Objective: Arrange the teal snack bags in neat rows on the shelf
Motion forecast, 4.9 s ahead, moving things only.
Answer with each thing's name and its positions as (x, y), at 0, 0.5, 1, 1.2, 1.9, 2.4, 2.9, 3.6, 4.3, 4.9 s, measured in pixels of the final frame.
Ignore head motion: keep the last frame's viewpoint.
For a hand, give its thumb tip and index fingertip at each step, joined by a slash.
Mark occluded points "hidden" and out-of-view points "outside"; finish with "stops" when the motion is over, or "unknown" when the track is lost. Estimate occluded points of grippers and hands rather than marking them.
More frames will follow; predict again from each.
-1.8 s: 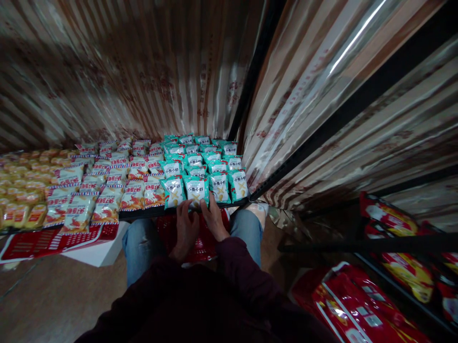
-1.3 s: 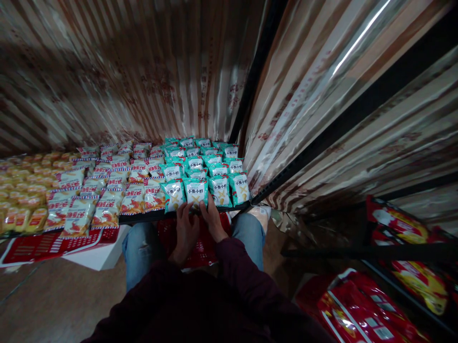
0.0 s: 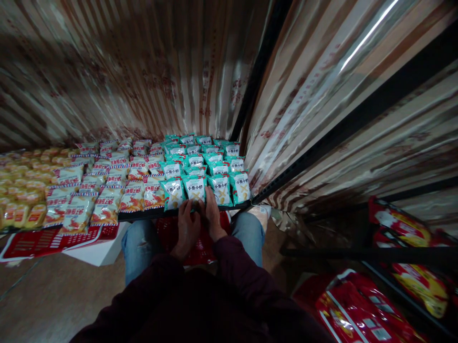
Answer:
left hand: (193, 213)/(194, 201) (194, 210)/(195, 199) (198, 209)/(197, 196) (197, 207)/(198, 196) (199, 205)/(200, 195) (201, 202)/(200, 191) (201, 199)/(200, 188) (202, 198)/(200, 185) (201, 199)/(199, 187) (201, 200)/(198, 188)
right hand: (201, 201)/(203, 189) (201, 206)/(202, 192) (202, 207)/(203, 192) (201, 206)/(202, 191) (211, 200)/(212, 188) (215, 195)/(216, 183) (214, 193)/(215, 182) (207, 195)/(212, 182) (211, 200)/(209, 188) (211, 199)/(204, 189)

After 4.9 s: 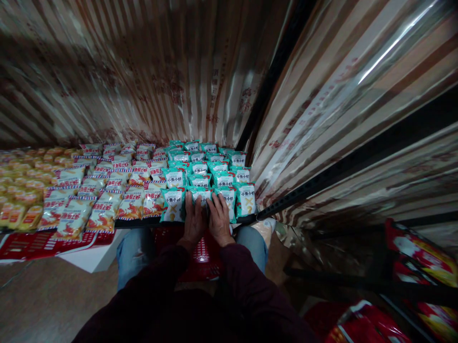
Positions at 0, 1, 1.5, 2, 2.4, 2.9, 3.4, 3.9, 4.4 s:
right hand: (213, 211)/(207, 199) (215, 214)/(210, 200) (215, 213)/(220, 200) (221, 205)/(227, 194) (220, 204)/(224, 192) (222, 205)/(226, 192) (221, 211)/(225, 198) (214, 219)/(217, 204) (214, 215)/(216, 205)

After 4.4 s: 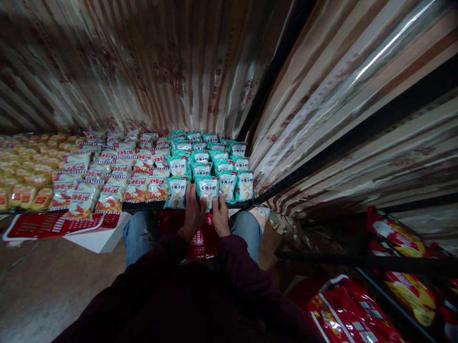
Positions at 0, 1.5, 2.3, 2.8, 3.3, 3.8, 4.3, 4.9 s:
teal snack bag: (208, 193) (205, 205) (203, 198) (205, 192) (205, 189) stops
right hand: (215, 199)/(217, 191) (218, 187)/(216, 195) (210, 206)/(217, 194) (211, 201)/(215, 191) (210, 197)/(214, 188) stops

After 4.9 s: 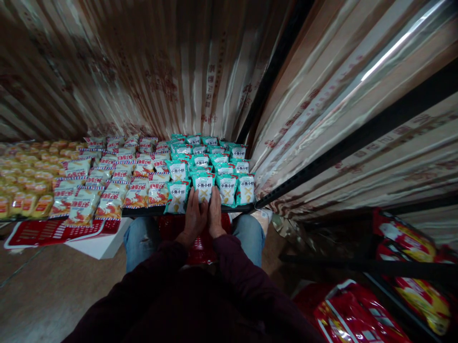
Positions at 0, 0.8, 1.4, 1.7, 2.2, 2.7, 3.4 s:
left hand: (204, 203)/(199, 190) (203, 204)/(199, 192) (202, 206)/(200, 194) (190, 207)/(186, 195) (186, 204)/(176, 193) (187, 196)/(176, 185) (190, 198)/(185, 186)
right hand: (208, 201)/(214, 188) (207, 202)/(209, 189) (205, 200)/(208, 187) (198, 200)/(208, 186) stops

